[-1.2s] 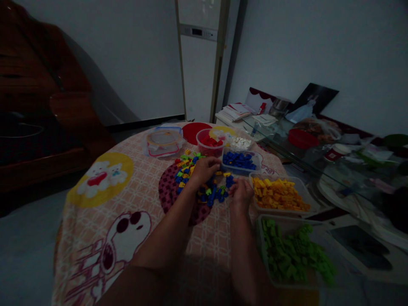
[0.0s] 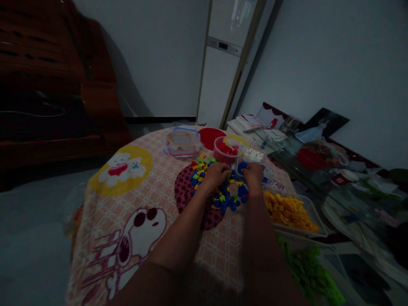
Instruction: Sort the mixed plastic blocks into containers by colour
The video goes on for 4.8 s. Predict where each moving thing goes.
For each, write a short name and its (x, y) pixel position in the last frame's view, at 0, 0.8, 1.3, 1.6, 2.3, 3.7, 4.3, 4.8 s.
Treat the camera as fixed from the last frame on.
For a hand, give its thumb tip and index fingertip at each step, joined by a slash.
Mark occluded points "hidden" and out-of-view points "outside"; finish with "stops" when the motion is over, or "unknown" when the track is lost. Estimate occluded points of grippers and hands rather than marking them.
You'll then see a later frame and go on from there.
small blue block: hidden (252, 170) (275, 195) (278, 193) hidden hidden hidden hidden
left hand: (228, 172)/(230, 171) (228, 172)/(229, 172) (229, 174)/(231, 173) (228, 174)/(230, 173) (226, 173)/(228, 172) (227, 187)/(233, 184) (232, 179)/(234, 176) (241, 173)/(239, 164)
right hand: (244, 171)/(244, 170) (254, 171)/(250, 169) (279, 197)/(276, 191) (283, 197)/(283, 190) (255, 175)/(255, 170) (243, 180)/(244, 177) unknown

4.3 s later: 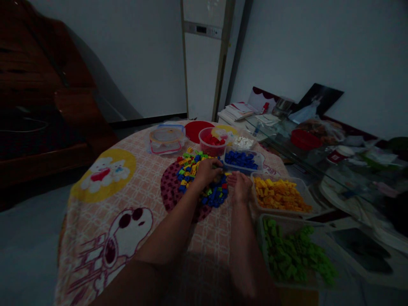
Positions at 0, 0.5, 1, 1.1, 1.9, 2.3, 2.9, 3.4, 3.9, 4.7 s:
left hand: (220, 170)/(222, 167) (227, 163)/(226, 154) (223, 176)/(227, 175) (223, 177)/(228, 176) (221, 180)/(226, 181) (223, 173)/(227, 172) (216, 161)/(219, 155) (220, 182)/(225, 181) (224, 177)/(226, 177) (225, 162)/(226, 155)

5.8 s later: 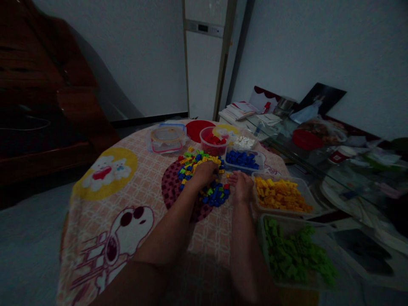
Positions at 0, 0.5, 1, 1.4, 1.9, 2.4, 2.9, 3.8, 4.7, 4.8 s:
bunch of mostly blue blocks: (217, 196) (217, 196) (217, 196) (217, 196) (217, 196) (214, 189) (215, 187) (215, 183) stops
left hand: (214, 177)/(218, 174) (219, 167)/(222, 165) (229, 163)/(227, 160) (229, 162)/(228, 155) (203, 153)/(201, 151) (203, 154)/(204, 153) (204, 155)/(204, 154) (205, 155)/(205, 155) (206, 157)/(206, 156) (207, 158)/(207, 157)
right hand: (239, 182)/(235, 178) (237, 173)/(236, 171) (237, 168)/(239, 166) (237, 168)/(238, 167) (238, 170)/(233, 173) (193, 208)/(191, 213) (204, 189)/(198, 187) (213, 198)/(217, 210) (232, 181)/(228, 181) (230, 179)/(225, 178)

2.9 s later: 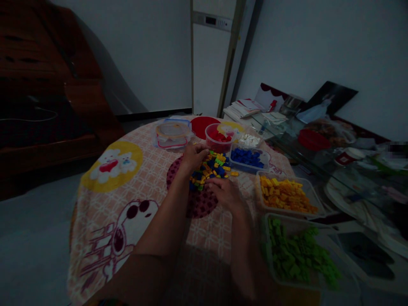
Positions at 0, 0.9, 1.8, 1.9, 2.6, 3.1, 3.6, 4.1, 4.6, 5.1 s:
bunch of mostly blue blocks: (220, 184) (221, 180) (223, 179) (223, 178) (228, 178) stops
left hand: (210, 152)/(210, 151) (210, 152)/(210, 151) (211, 154)/(211, 153) (212, 154)/(213, 154) (220, 175)/(223, 173) (231, 157)/(229, 154) (220, 156)/(221, 153) (225, 171)/(230, 168) (227, 161)/(227, 158) (230, 159)/(232, 152)
right hand: (209, 185)/(202, 183) (218, 194)/(221, 207) (236, 178)/(232, 178) (234, 177)/(229, 175) (240, 171)/(236, 172) stops

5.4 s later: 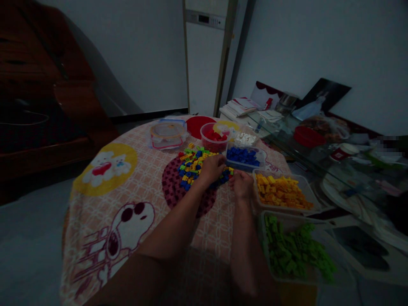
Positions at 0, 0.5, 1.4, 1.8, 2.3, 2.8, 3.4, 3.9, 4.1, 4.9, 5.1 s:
left hand: (223, 166)/(226, 161) (220, 173)/(225, 170) (229, 162)/(230, 154) (218, 169)/(222, 167) (215, 175)/(220, 175) (215, 175)/(218, 174) (215, 177)/(219, 174) (212, 175)/(217, 174) (213, 175)/(217, 175) (220, 173)/(224, 172) (224, 178)/(226, 176)

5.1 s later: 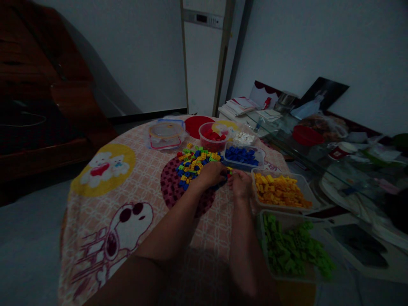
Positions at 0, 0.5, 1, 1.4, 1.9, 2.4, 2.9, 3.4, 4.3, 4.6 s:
left hand: (222, 178)/(225, 176) (224, 180)/(225, 177) (228, 163)/(229, 154) (224, 161)/(227, 156) (221, 172)/(225, 171) (225, 170)/(227, 167) (228, 162)/(231, 154) (228, 173)/(230, 174) (227, 174)/(229, 174) (223, 176)/(227, 175)

